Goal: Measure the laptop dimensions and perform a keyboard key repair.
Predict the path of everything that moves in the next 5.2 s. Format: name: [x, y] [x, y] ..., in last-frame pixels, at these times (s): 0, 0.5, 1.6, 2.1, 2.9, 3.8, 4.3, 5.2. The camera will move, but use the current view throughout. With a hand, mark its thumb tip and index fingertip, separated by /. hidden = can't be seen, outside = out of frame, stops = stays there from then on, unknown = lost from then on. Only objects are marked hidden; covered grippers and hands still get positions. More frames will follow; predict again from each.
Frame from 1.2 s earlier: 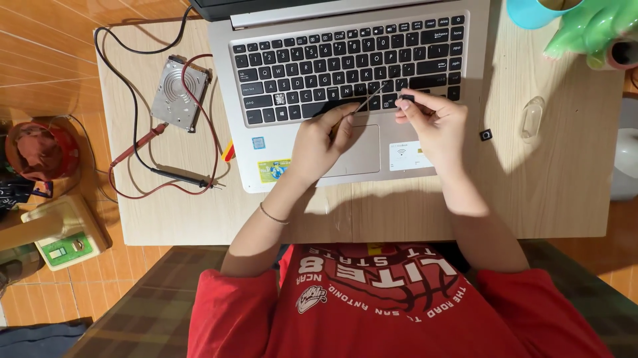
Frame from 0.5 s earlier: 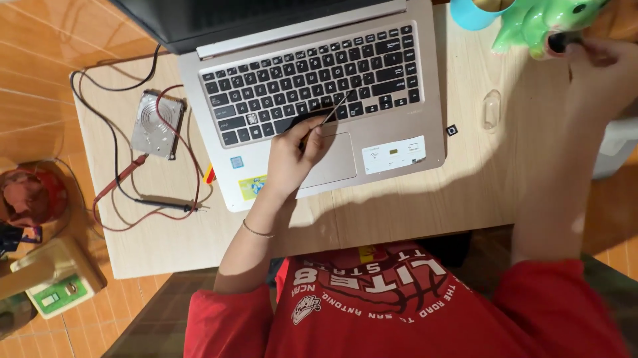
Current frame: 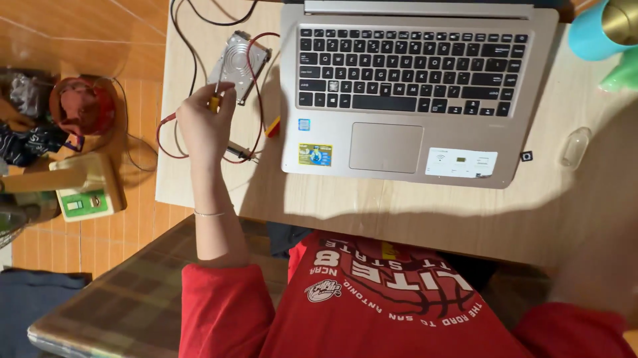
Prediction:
yellow-handled screwdriver: [216, 92] [232, 94] [412, 122] [413, 122] [416, 135] [406, 125] [407, 124] [402, 121]
left hand: [230, 91]/[228, 87] [244, 105]/[231, 106] [416, 142]/[413, 139] [416, 143]/[421, 135] [418, 146]/[412, 144] [415, 147]/[412, 137] [416, 149]/[415, 138] [416, 143]/[408, 136]

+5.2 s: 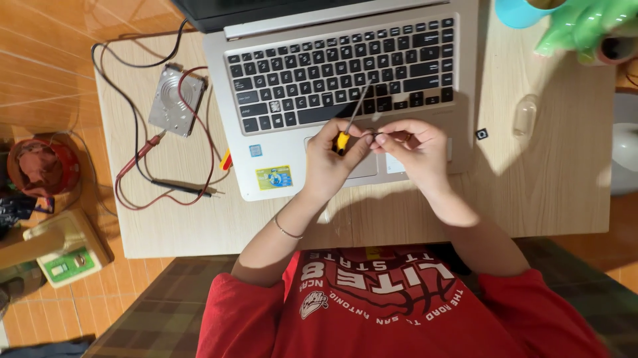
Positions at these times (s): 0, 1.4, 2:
yellow-handled screwdriver: [351, 121] [393, 149] [365, 121]
small black keycap: [375, 135] [405, 158] hidden
left hand: [370, 141]/[360, 136] [399, 159]/[401, 149] [379, 138]/[379, 127]
right hand: [384, 137]/[383, 130] [408, 165]/[406, 156] [478, 134]/[488, 117]

